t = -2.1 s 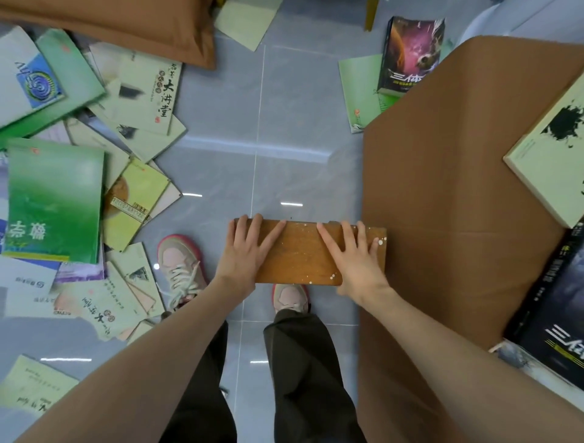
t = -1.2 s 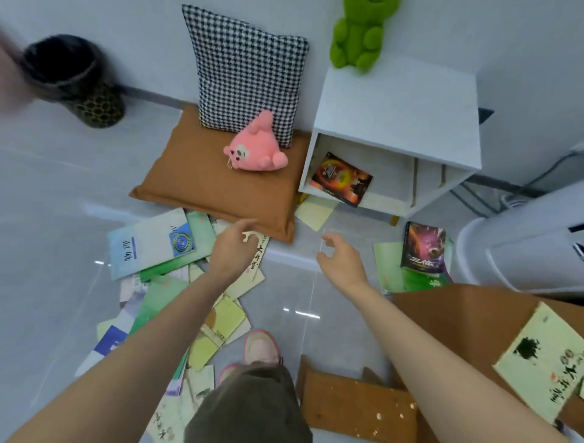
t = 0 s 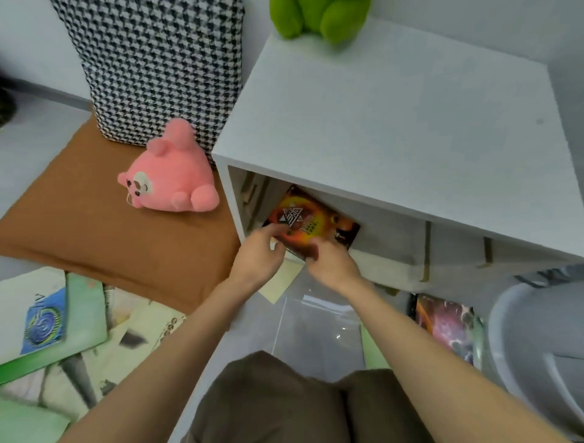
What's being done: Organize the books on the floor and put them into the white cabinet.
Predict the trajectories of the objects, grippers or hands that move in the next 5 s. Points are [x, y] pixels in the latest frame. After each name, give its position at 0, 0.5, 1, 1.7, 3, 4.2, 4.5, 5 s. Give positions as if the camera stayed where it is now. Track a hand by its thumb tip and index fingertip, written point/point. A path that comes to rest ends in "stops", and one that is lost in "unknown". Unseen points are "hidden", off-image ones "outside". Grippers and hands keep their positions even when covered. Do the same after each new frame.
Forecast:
orange and black paperback: [310, 224] [316, 243] [314, 278] [314, 230] [328, 281] [484, 153] [499, 116] [518, 73]
left hand: [280, 240]/[289, 224] [291, 239]/[299, 219] [305, 274]/[321, 239] [288, 240]/[294, 221] [265, 299]/[293, 259] [426, 177]/[439, 137] [448, 145]/[456, 96] [465, 94]/[470, 52]
right hand: [307, 258]/[303, 242] [317, 266]/[318, 248] [331, 296]/[334, 269] [320, 269]/[318, 237] [398, 335]/[374, 298] [531, 229]/[535, 163] [533, 173]/[554, 124] [541, 125]/[567, 84]

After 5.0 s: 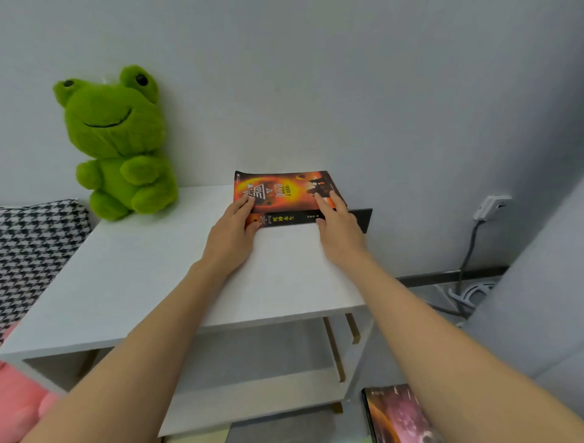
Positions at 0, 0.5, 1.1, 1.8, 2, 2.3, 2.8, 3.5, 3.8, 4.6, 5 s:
purple and pink paperback: [400, 416] [400, 416] [400, 416] [400, 416] outside [410, 442] [410, 438] [404, 425] [409, 439] [367, 409] [331, 270]
left hand: [257, 217]/[250, 192] [254, 209]/[249, 186] [264, 256]/[250, 223] [330, 440]/[332, 409] outside/[310, 440] outside outside/[340, 433] [317, 438]/[328, 409] [308, 439]/[321, 397] [313, 440]/[336, 367] [210, 313]/[256, 266]
right hand: [321, 218]/[320, 191] [320, 209]/[317, 185] [334, 271]/[339, 236] outside/[396, 433] outside outside/[393, 439] outside/[406, 436] outside/[404, 436] outside/[404, 434] outside/[384, 413] [414, 341]/[305, 267]

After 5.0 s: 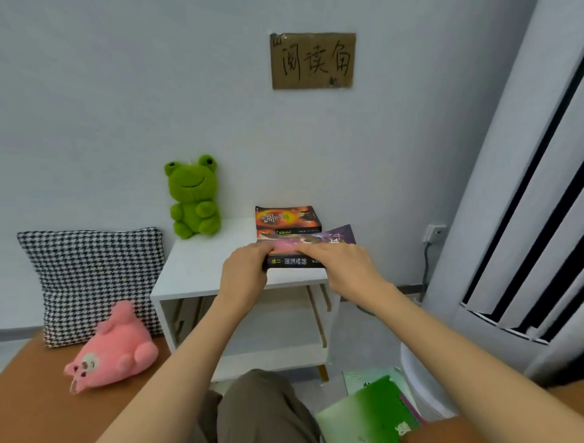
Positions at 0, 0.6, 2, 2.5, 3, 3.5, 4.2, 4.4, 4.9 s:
purple and pink paperback: [306, 249] [288, 273] [287, 233] [283, 221] [288, 215] [288, 215] [287, 207] stops
left hand: [262, 259]/[278, 244] [257, 299]/[265, 262] [275, 244]/[270, 220] [266, 232]/[259, 218] [266, 226]/[263, 214] [256, 232]/[252, 214] [208, 269]/[209, 248] [179, 288]/[178, 263] [71, 431]/[68, 395]
right hand: [328, 264]/[294, 239] [313, 294]/[302, 257] [295, 244]/[301, 218] [302, 230]/[304, 221] [309, 222]/[311, 213] [312, 228]/[318, 215] [258, 251]/[259, 233] [228, 269]/[227, 248] [143, 392]/[140, 364]

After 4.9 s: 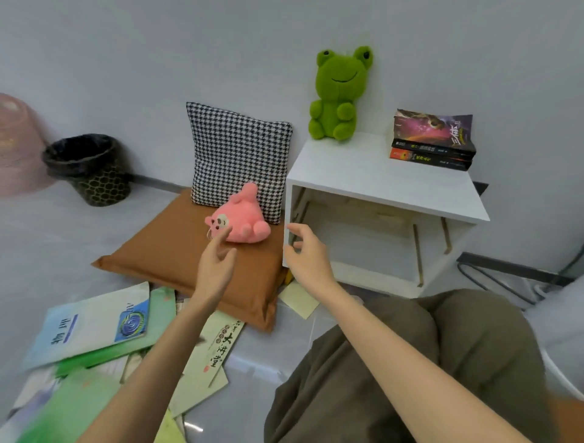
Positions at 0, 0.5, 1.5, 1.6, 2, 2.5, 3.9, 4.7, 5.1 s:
green math textbook with yellow strip: [71, 409] [71, 409] [71, 422] [72, 421] [103, 410] [167, 387] [213, 313] [365, 248] [378, 252]
left hand: [233, 249]/[232, 225] [193, 362]/[193, 342] [132, 431]/[118, 400] [123, 430]/[115, 397] [145, 441]/[152, 405] [207, 437]/[213, 389] [192, 334]/[213, 311] [321, 262]/[333, 250] [352, 265]/[361, 259]
right hand: [286, 244]/[285, 223] [247, 322]/[245, 306] [204, 364]/[194, 354] [208, 366]/[197, 356] [226, 358]/[214, 349] [250, 363]/[242, 351] [286, 302]/[280, 285] [408, 252]/[390, 238] [418, 276]/[399, 255]

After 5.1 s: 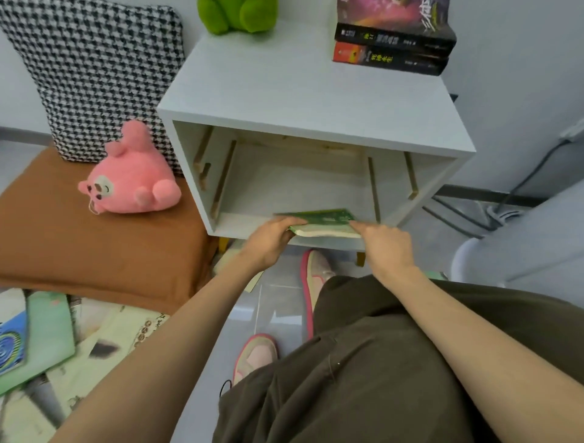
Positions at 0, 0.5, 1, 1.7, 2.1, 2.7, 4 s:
green math textbook with yellow strip: [319, 224] [318, 221] [332, 216] [332, 210] [333, 204] stops
left hand: [291, 232]/[303, 221] [325, 263]/[307, 226] [321, 258]/[314, 204] [303, 242]/[301, 218] [303, 236]/[303, 212] [227, 235]/[228, 213] [59, 379]/[56, 341]
right hand: [376, 237]/[352, 211] [363, 247]/[354, 237] [361, 249]/[353, 243] [352, 250]/[340, 225] [352, 247]/[342, 223] [285, 222]/[265, 202] [101, 319]/[78, 311]

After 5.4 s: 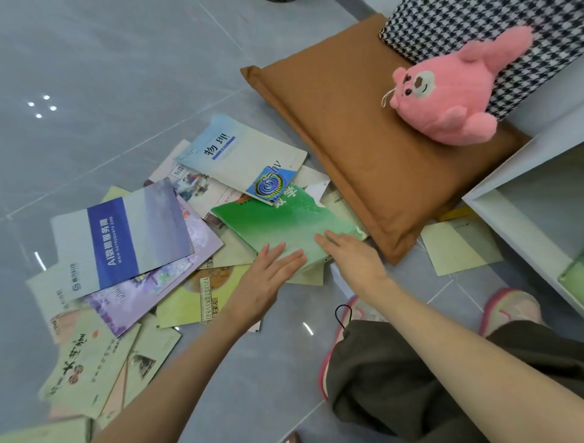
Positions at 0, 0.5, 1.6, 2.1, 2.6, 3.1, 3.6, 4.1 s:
green math textbook with orange strip: [285, 225] [319, 229] outside outside outside outside outside outside
left hand: [269, 277]/[300, 254] [266, 263]/[309, 231] [582, 310]/outside outside outside outside [572, 299]/outside [568, 284]/outside
right hand: [342, 254]/[316, 228] [387, 248]/[360, 238] outside outside outside outside outside outside

